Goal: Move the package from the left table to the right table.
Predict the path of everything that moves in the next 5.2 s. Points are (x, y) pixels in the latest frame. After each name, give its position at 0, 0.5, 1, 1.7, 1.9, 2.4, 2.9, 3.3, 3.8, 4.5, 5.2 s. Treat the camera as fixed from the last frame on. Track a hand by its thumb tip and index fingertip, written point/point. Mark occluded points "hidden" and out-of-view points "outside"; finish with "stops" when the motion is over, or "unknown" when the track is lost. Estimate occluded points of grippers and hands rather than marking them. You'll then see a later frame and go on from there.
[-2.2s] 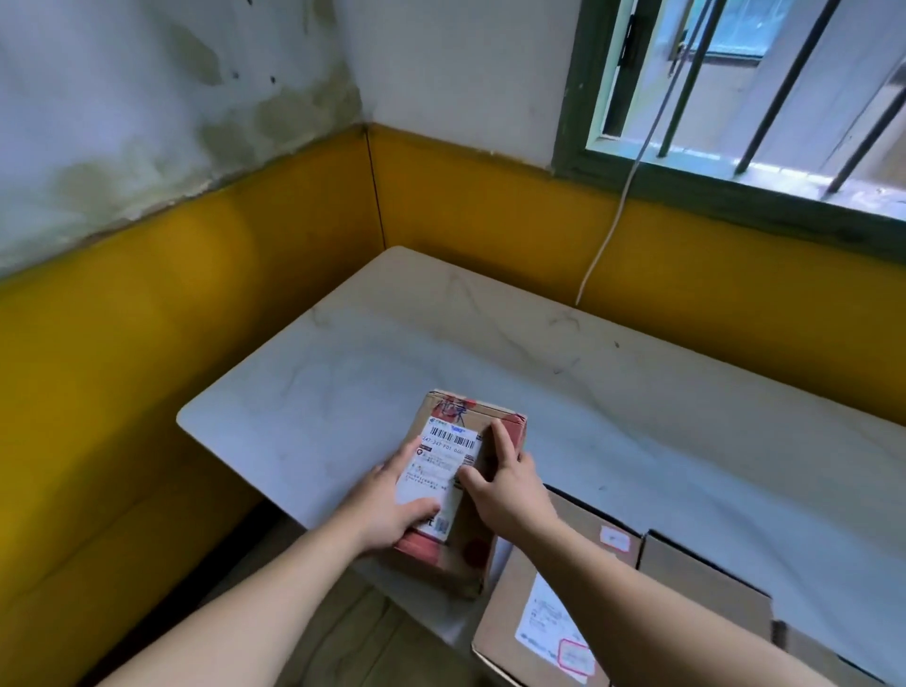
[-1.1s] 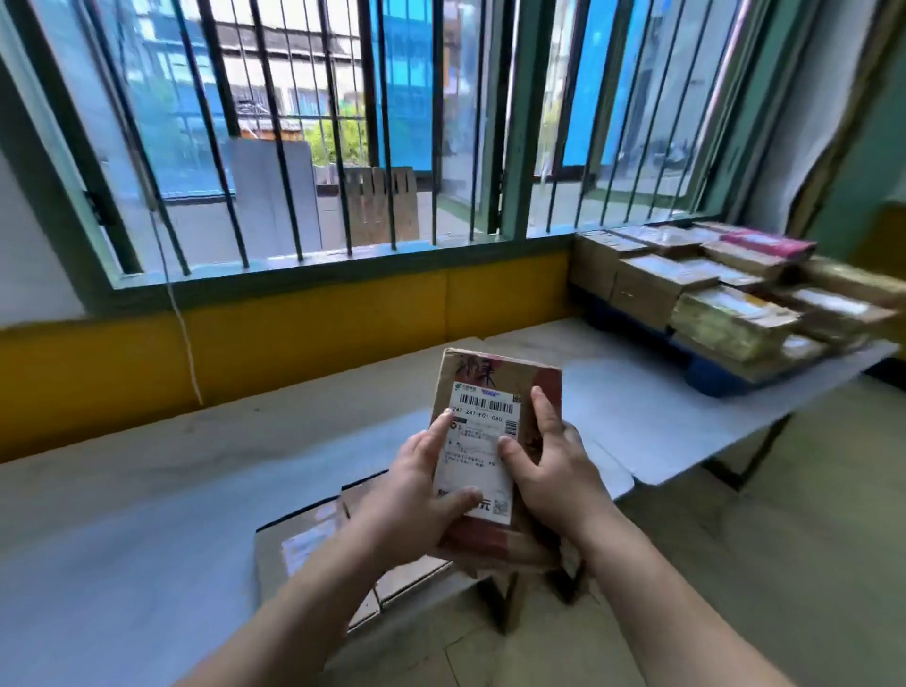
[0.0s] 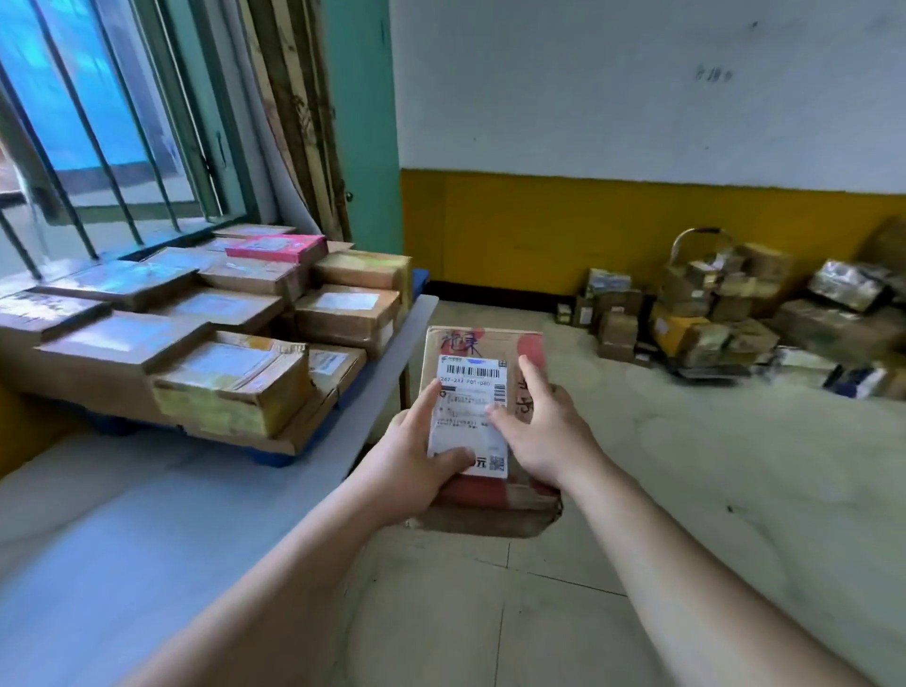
cardboard box with red print: (484, 425) (493, 330) (354, 280) (285, 288) (283, 300) (300, 318) (308, 326) (310, 330) (301, 346) (295, 340) (295, 340)
flat box with label and small sticker: (219, 307) (219, 307) (219, 307) (219, 307) (219, 307) (219, 307) (219, 307) (219, 307) (219, 307) (213, 291) (202, 277)
left hand: (468, 447)/(436, 371) (492, 336)/(461, 291) (359, 291)/(320, 252) (302, 291)/(249, 266) (307, 301)/(255, 278) (327, 320)/(273, 298) (331, 324)/(277, 304) (332, 325)/(276, 307) (321, 323)/(268, 320) (271, 299)/(209, 288) (221, 276)/(168, 253)
right hand: (488, 400)/(522, 347) (499, 306)/(516, 275) (358, 255)/(365, 225) (285, 264)/(273, 239) (289, 278)/(271, 251) (306, 300)/(285, 270) (311, 302)/(291, 276) (300, 299)/(281, 270) (280, 311)/(268, 296) (261, 282)/(244, 250) (205, 264)/(193, 223)

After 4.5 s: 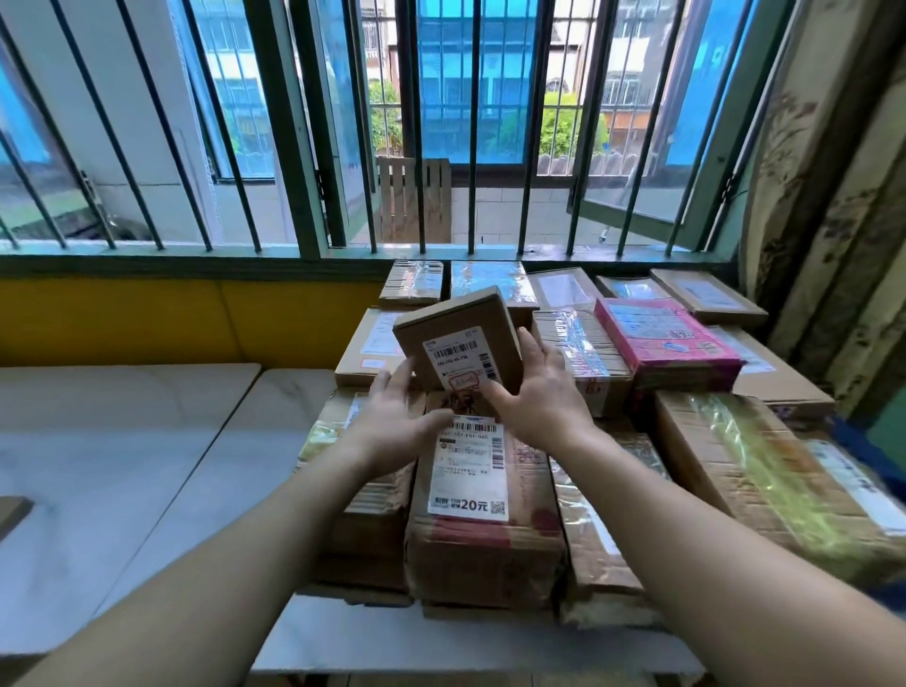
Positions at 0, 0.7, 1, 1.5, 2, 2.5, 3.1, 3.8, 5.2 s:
flat box with label and small sticker: (460, 348) (469, 324) (482, 333) (484, 350) (482, 365) stops
left hand: (454, 409)/(417, 348) (463, 339)/(446, 286) (476, 341)/(453, 290) (477, 348)/(455, 307) (473, 361)/(456, 335) (307, 374)/(285, 338) outside outside outside
right hand: (482, 376)/(522, 323) (475, 315)/(512, 262) (482, 317)/(511, 284) (485, 331)/(505, 320) (488, 354)/(508, 336) (319, 329)/(346, 305) outside outside outside

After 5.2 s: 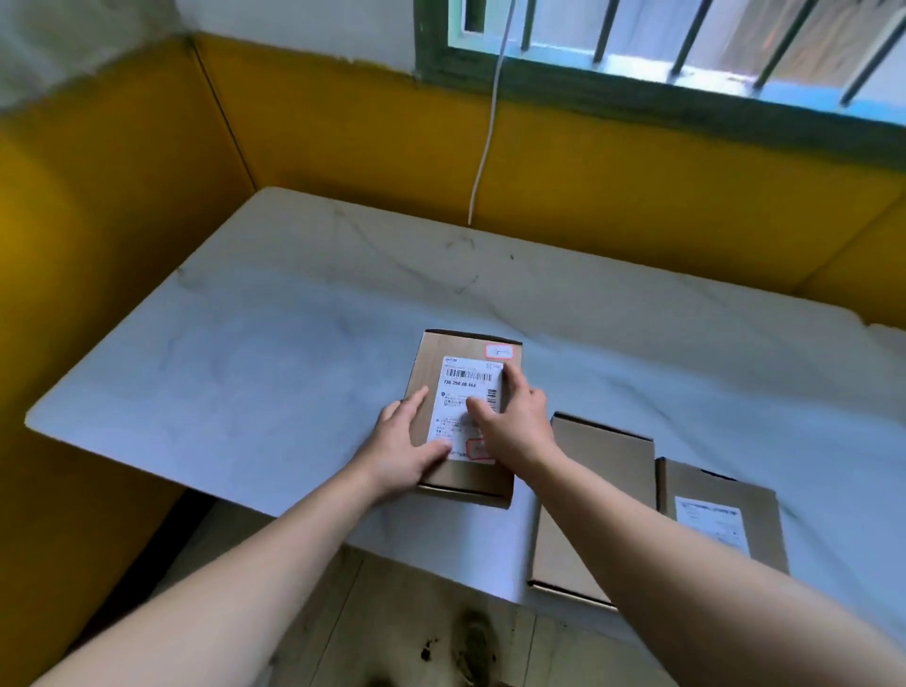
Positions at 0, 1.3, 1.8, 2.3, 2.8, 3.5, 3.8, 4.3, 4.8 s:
flat box with red-stamped label: (464, 414) hidden hidden hidden hidden outside outside outside outside

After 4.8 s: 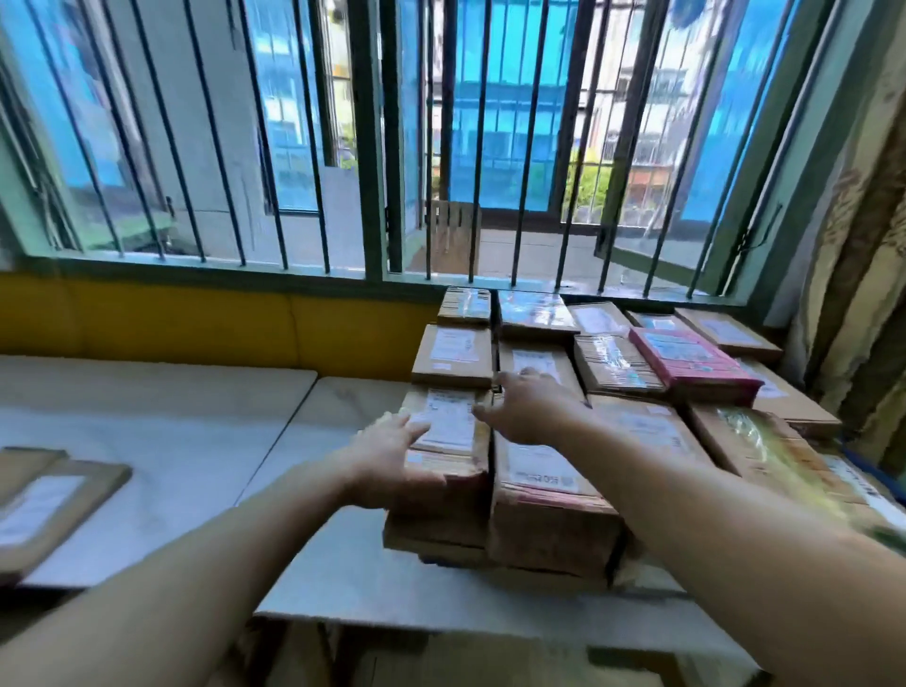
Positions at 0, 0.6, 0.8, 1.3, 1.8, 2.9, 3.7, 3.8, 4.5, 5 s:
plain flat cardboard box: (21, 470) (21, 470) (21, 470) (21, 470) (21, 470) outside outside outside outside outside
left hand: (446, 475)/(432, 414) (50, 524)/(23, 474) (6, 515)/outside outside outside outside outside outside outside outside/(665, 616)
right hand: (471, 404)/(496, 376) (92, 453)/(144, 418) (48, 454)/(98, 425) (4, 463)/(48, 443) outside/(12, 466) outside/(14, 428) outside/(7, 433) outside/(8, 485) outside outside

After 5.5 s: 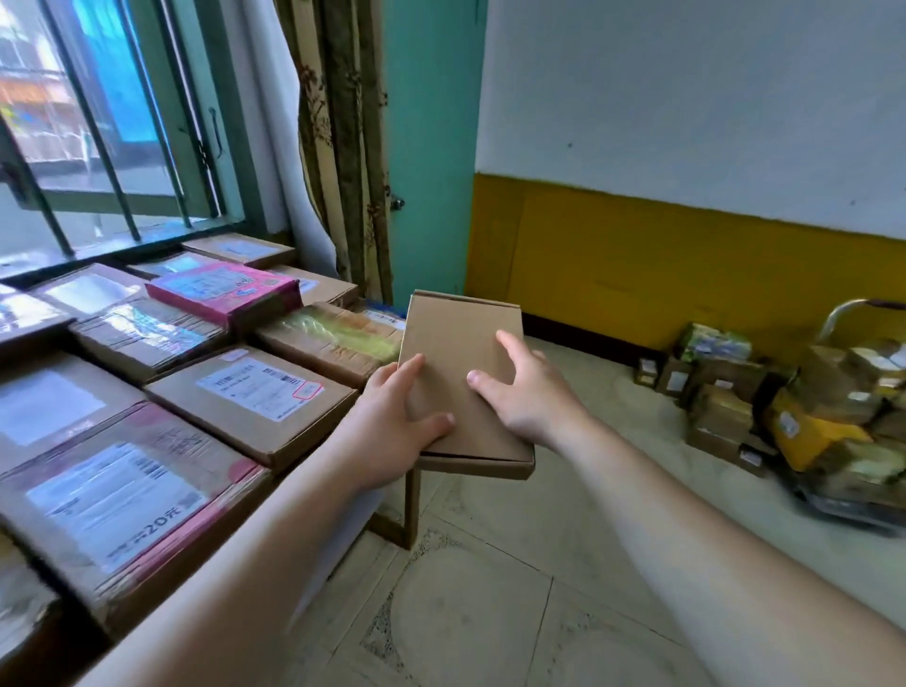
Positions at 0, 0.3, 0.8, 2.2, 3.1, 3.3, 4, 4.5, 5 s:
plain flat cardboard box: (463, 381) (409, 330) (315, 305) (335, 327) stops
left hand: (454, 410)/(420, 344) (407, 351)/(368, 305) (330, 321)/(276, 293) (310, 342)/(232, 313) unknown
right hand: (468, 365)/(498, 323) (411, 314)/(428, 283) (311, 284)/(319, 256) (294, 277)/(273, 246) unknown

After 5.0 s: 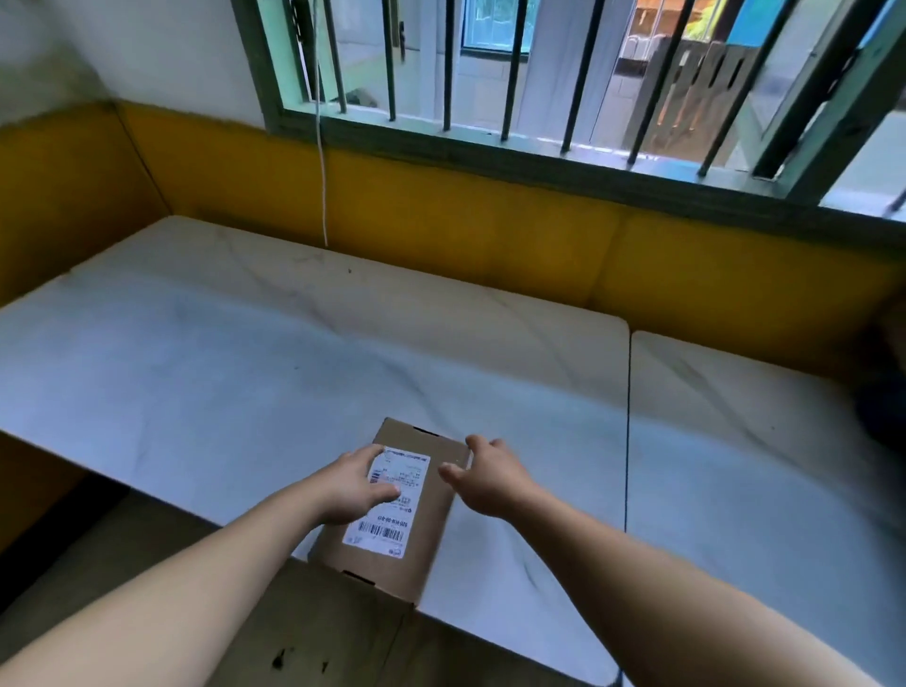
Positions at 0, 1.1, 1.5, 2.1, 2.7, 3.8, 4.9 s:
flat box with white barcode label: (392, 507) (577, 437) outside hidden hidden hidden outside
left hand: (398, 489)/(379, 443) (514, 476)/(527, 364) unknown
right hand: (440, 462)/(468, 441) (598, 420)/(707, 372) unknown

